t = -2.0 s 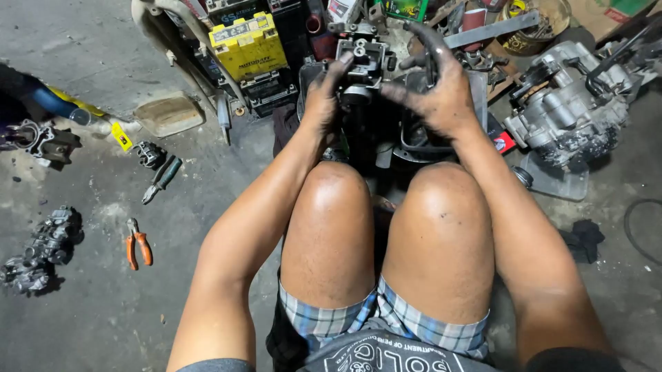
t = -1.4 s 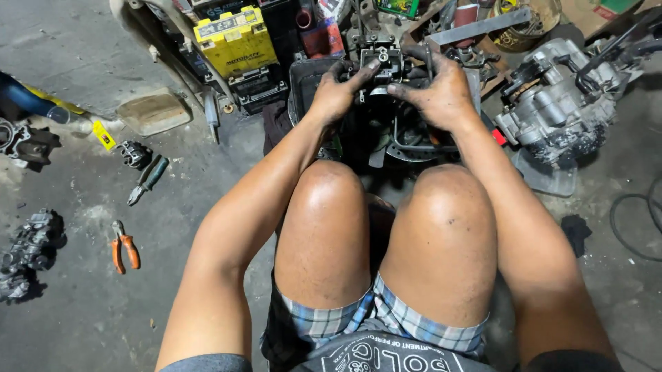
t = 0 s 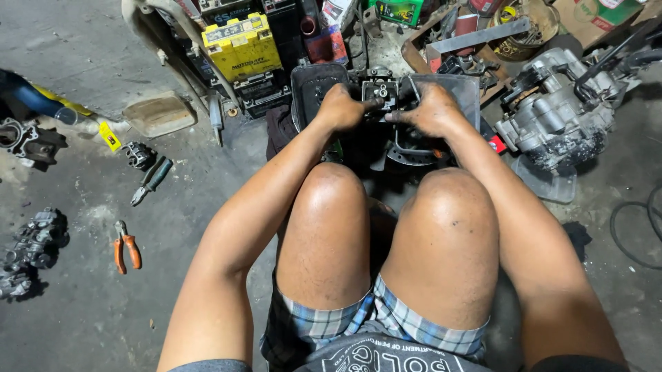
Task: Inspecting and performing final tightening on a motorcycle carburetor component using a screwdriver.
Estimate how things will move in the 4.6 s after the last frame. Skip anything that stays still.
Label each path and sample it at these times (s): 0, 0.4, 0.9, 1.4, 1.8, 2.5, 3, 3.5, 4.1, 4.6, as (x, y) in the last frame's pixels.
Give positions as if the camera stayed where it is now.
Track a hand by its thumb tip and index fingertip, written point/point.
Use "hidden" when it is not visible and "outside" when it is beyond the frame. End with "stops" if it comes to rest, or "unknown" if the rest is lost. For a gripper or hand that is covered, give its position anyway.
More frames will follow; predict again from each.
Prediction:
metal carburetor body: (380, 95) (381, 103) (383, 106) (382, 112) (384, 113) (388, 111) (384, 126) stops
orange and black screwdriver handle: (437, 153) (437, 153) hidden hidden hidden hidden (436, 121) (429, 100) (420, 89) (399, 89)
metal screwdriver shaft bit: hidden hidden hidden hidden hidden hidden (447, 66) (458, 53) (460, 59) (505, 39)
left hand: (381, 105)/(366, 100) (375, 109)/(364, 99) (377, 112)/(367, 101) (376, 108)/(358, 98) (371, 105)/(356, 96) (366, 88)/(350, 80) (414, 102)/(396, 69) (434, 118)/(424, 89) (425, 90)/(414, 68) (402, 91)/(401, 76)
right hand: (392, 119)/(403, 103) (396, 128)/(407, 109) (395, 136)/(411, 105) (391, 135)/(410, 106) (386, 131)/(405, 105) (396, 124)/(418, 100) (453, 44)/(435, 52) (470, 32)/(441, 46) (493, 41)/(459, 52) (536, 22)/(489, 26)

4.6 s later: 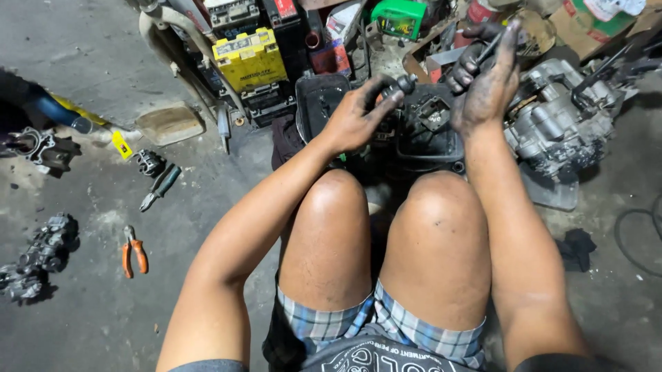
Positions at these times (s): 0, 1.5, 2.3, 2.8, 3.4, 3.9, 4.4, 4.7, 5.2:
orange and black screwdriver handle: (391, 93) (383, 91) (376, 91) (374, 90) (374, 88) (374, 87) (358, 86) (359, 87) (357, 91)
metal screwdriver shaft bit: (490, 48) (408, 108) hidden hidden hidden (458, 62) (435, 71) (421, 75) (418, 65)
left hand: (397, 97)/(396, 84) (397, 95)/(389, 79) (390, 94)/(383, 79) (388, 93)/(381, 77) (387, 91)/(379, 78) (381, 89)/(374, 70) (382, 86)/(376, 70) (378, 91)/(375, 77) (375, 93)/(370, 80)
right hand: (517, 31)/(476, 36) (421, 97)/(424, 102) (415, 100)/(420, 108) (419, 103)/(422, 110) (424, 97)/(429, 108) (425, 76)/(433, 65) (395, 90)/(398, 76) (386, 96)/(391, 81) (406, 79)/(397, 72)

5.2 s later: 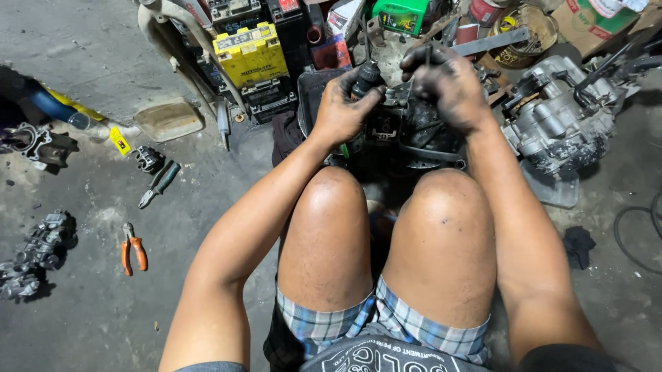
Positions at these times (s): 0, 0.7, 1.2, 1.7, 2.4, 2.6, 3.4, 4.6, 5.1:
orange and black screwdriver handle: (363, 87) (373, 94) (372, 102) (370, 97) (373, 87) (397, 73) (422, 96) (416, 86) (424, 81)
metal screwdriver shaft bit: (427, 60) (398, 74) (398, 69) (398, 63) (397, 35) (434, 10) (367, 70) (386, 57) (398, 45)
left hand: (381, 89)/(377, 76) (387, 104)/(374, 72) (382, 113)/(389, 94) (384, 105)/(381, 83) (386, 98)/(392, 90) (388, 113)/(391, 93) (342, 61)/(344, 62) (387, 93)/(377, 79) (367, 138)/(389, 82)
right hand: (414, 74)/(405, 67) (414, 84)/(403, 62) (395, 86)/(375, 59) (408, 44)/(414, 43) (378, 80)/(383, 67) (414, 42)/(417, 25) (402, 102)/(407, 76) (395, 94)/(400, 86) (401, 89)/(406, 81)

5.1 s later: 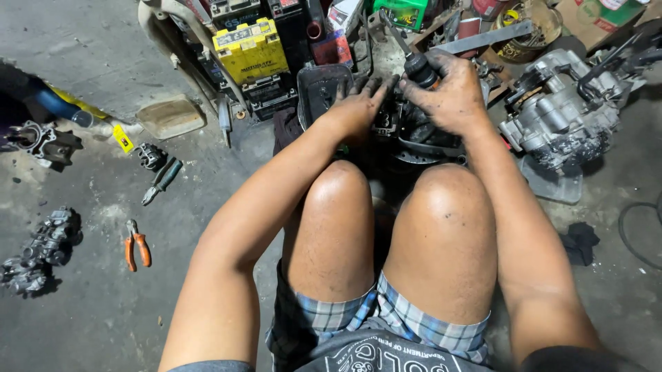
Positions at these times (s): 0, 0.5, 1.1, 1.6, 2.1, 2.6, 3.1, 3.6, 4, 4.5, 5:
metal carburetor body: (385, 118) (387, 117) (389, 95) (384, 92) (382, 94) stops
orange and black screwdriver handle: (424, 74) (429, 74) (435, 69) (415, 83) (410, 84) stops
metal screwdriver shaft bit: (398, 38) (404, 37) (415, 35) (379, 59) (371, 61) (377, 54) (370, 58) (371, 59) (366, 68) (363, 67) (371, 60)
left hand: (368, 133)/(390, 77) (367, 117)/(392, 79) (383, 127)/(361, 60) (380, 126)/(360, 52) (383, 127)/(355, 54) (385, 126)/(356, 54) (386, 126)/(356, 55) (386, 127)/(354, 54) (384, 127)/(360, 57) (385, 127)/(363, 65) (386, 129)/(363, 52)
right hand: (401, 83)/(407, 75) (405, 82)/(411, 66) (410, 79)/(416, 66) (400, 93)/(403, 81) (396, 93)/(397, 81) (396, 95)/(407, 63) (395, 93)/(406, 67) (390, 88)/(397, 74) (393, 95)/(396, 77) (396, 97)/(399, 71) (393, 91)/(397, 71)

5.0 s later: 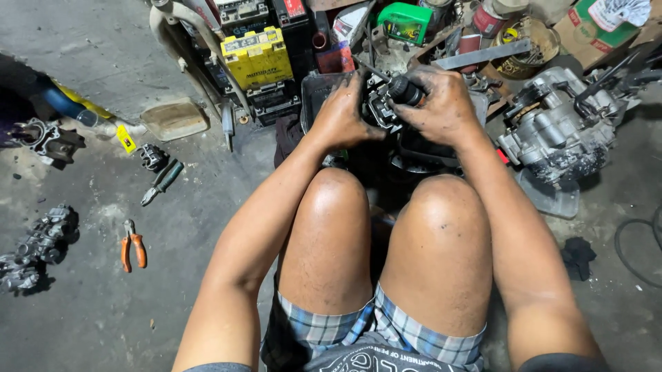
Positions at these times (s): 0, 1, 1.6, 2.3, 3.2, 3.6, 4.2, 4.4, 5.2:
metal screwdriver shaft bit: (372, 70) (367, 69) (362, 79) (386, 58) (381, 66) (385, 59) (368, 61) (369, 60) (374, 64)
left hand: (385, 137)/(365, 62) (387, 135)/(360, 61) (383, 137)/(363, 70) (384, 134)/(360, 57) (384, 136)/(358, 62) (385, 139)/(358, 61) (386, 137)/(356, 64) (386, 137)/(354, 66) (388, 132)/(352, 56)

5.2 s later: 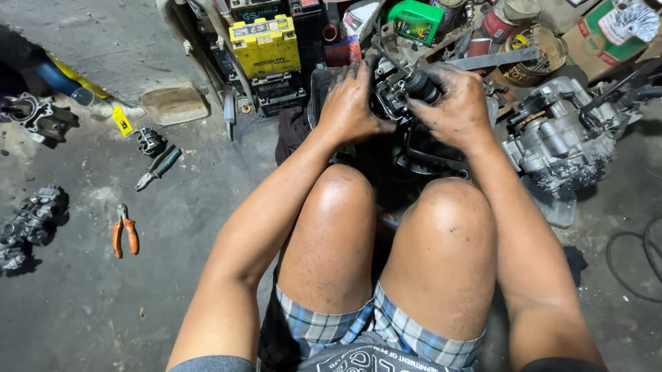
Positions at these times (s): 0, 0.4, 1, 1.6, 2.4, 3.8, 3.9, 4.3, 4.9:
orange and black screwdriver handle: (425, 88) (424, 92) (420, 89) (417, 90) (415, 89) (460, 29) (465, 22) (459, 32) (451, 35)
metal screwdriver shaft bit: (391, 60) (391, 69) (382, 71) (379, 71) (376, 68) (412, 68) (416, 68) (413, 75) (408, 78)
left hand: (397, 131)/(367, 51) (396, 132)/(365, 53) (396, 130)/(364, 55) (394, 131)/(366, 69) (395, 131)/(369, 54) (390, 126)/(357, 56) stops

